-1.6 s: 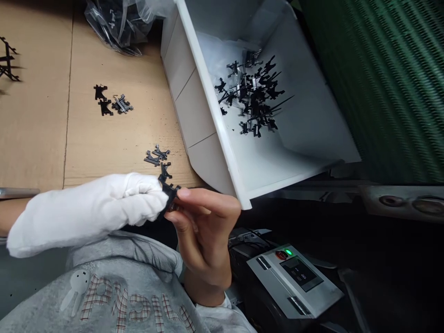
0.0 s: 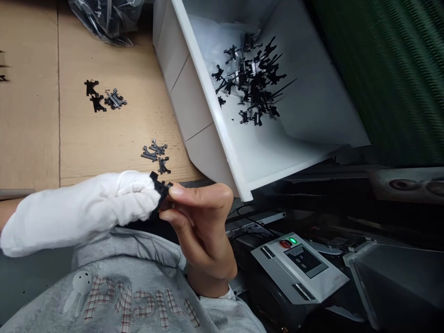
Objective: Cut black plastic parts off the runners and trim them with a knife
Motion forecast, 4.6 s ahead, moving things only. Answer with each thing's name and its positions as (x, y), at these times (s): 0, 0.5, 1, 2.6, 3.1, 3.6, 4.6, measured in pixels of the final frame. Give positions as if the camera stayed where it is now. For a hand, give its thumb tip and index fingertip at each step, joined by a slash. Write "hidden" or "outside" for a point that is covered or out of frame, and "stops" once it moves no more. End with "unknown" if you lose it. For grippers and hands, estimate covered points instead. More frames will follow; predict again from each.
small utility knife: hidden hidden (187, 189) (165, 206) (165, 208) (183, 206) (179, 195)
black plastic bracket: hidden hidden (157, 172) hidden hidden (162, 182) (153, 168)
right hand: (156, 214)/(174, 184) (154, 209)/(167, 179) (177, 194)/(182, 168) (151, 216)/(186, 186) (150, 218)/(178, 192) (160, 215)/(186, 179) (167, 198)/(176, 166)

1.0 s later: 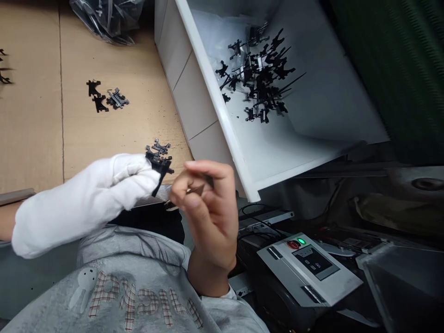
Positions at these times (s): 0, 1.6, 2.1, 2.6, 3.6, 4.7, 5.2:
small utility knife: (191, 190) (168, 207) (168, 209) (187, 207) (182, 196) hidden hidden
black plastic bracket: (160, 172) hidden hidden (165, 182) (156, 169) hidden hidden
right hand: (180, 195)/(185, 169) (153, 217)/(189, 187) (153, 219)/(181, 193) (163, 216)/(189, 180) (170, 198)/(179, 166) (149, 198)/(166, 181) (144, 199)/(155, 190)

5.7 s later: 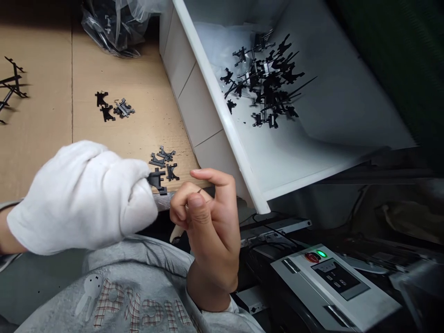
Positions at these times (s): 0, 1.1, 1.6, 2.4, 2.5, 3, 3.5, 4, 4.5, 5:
small utility knife: (189, 205) (167, 236) (161, 228) (153, 229) (153, 229) (197, 236) (184, 207) (181, 201) (177, 199) (177, 200)
black plastic bracket: hidden (150, 146) (95, 109) (92, 102) stops
black plastic bracket: (172, 173) (172, 173) (172, 173) (184, 179) (189, 176) (244, 212) (171, 193) (166, 188) (167, 187) hidden
right hand: (193, 189)/(194, 178) (165, 229)/(157, 240) (160, 225)/(156, 239) (153, 230)/(150, 238) (153, 230)/(150, 239) (195, 231)/(179, 223) (175, 211)/(172, 187) (172, 207)/(167, 184) stops

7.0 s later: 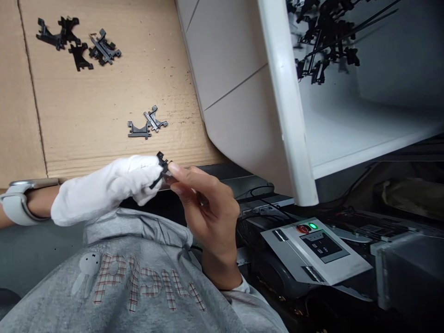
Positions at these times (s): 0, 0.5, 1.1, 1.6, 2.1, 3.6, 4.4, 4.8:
small utility knife: (173, 181) (177, 183) (177, 181) (179, 180) (180, 182) (191, 173) (185, 184) (175, 179)
left hand: (167, 181)/(143, 193) (182, 184)/(143, 197) (183, 182)/(151, 192) (178, 173)/(144, 192) (178, 175)/(142, 196) (171, 177)/(153, 197) (163, 190)/(130, 197) (157, 165)/(128, 177)
right hand: (167, 188)/(163, 167) (166, 193)/(169, 167) (166, 188)/(166, 164) (168, 187)/(166, 166) (167, 189)/(166, 163) (155, 185)/(160, 161) (192, 178)/(173, 170) (172, 191)/(169, 157)

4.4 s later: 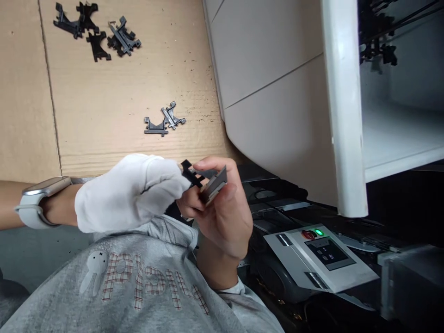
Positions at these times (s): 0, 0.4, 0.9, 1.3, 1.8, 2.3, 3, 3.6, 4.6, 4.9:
small utility knife: (213, 187) (199, 180) (194, 181) (194, 180) (197, 182) (208, 170) (177, 190) stops
black plastic bracket: (191, 175) (182, 169) (179, 159) (180, 162) (178, 162) (179, 165) (175, 159) (176, 160) stops
left hand: (182, 191)/(149, 197) (178, 164)/(147, 176) (183, 150)/(136, 168) (170, 154)/(134, 172) (180, 156)/(140, 172) (177, 155)/(144, 171) (159, 148)/(135, 163) (159, 152)/(141, 166) (151, 149)/(139, 168) (154, 151)/(139, 171)
right hand: (224, 181)/(197, 170) (193, 192)/(195, 156) (181, 191)/(190, 152) (183, 188)/(182, 156) (187, 187)/(189, 154) (198, 179)/(194, 154) (165, 195)/(154, 175) (165, 201)/(158, 178) (165, 200)/(155, 183) (169, 195)/(158, 181)

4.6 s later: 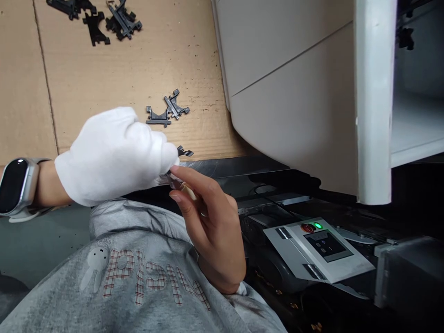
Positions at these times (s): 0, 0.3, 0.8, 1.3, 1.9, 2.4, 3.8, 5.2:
small utility knife: (182, 186) (184, 184) (207, 189) (240, 188) hidden hidden (237, 181) (180, 116)
black plastic bracket: (180, 154) (179, 155) (180, 165) (202, 168) (190, 161) (188, 173) (196, 175) hidden
left hand: (154, 140)/(141, 161) (157, 142)/(141, 164) (169, 155)/(141, 174) (179, 162)/(163, 173) (197, 167)/(187, 170) (195, 176)/(182, 185) (188, 175)/(175, 177) outside/(110, 16)
right hand: (169, 193)/(159, 174) (172, 188)/(162, 172) (177, 184)/(190, 157) (207, 168)/(203, 176) unknown

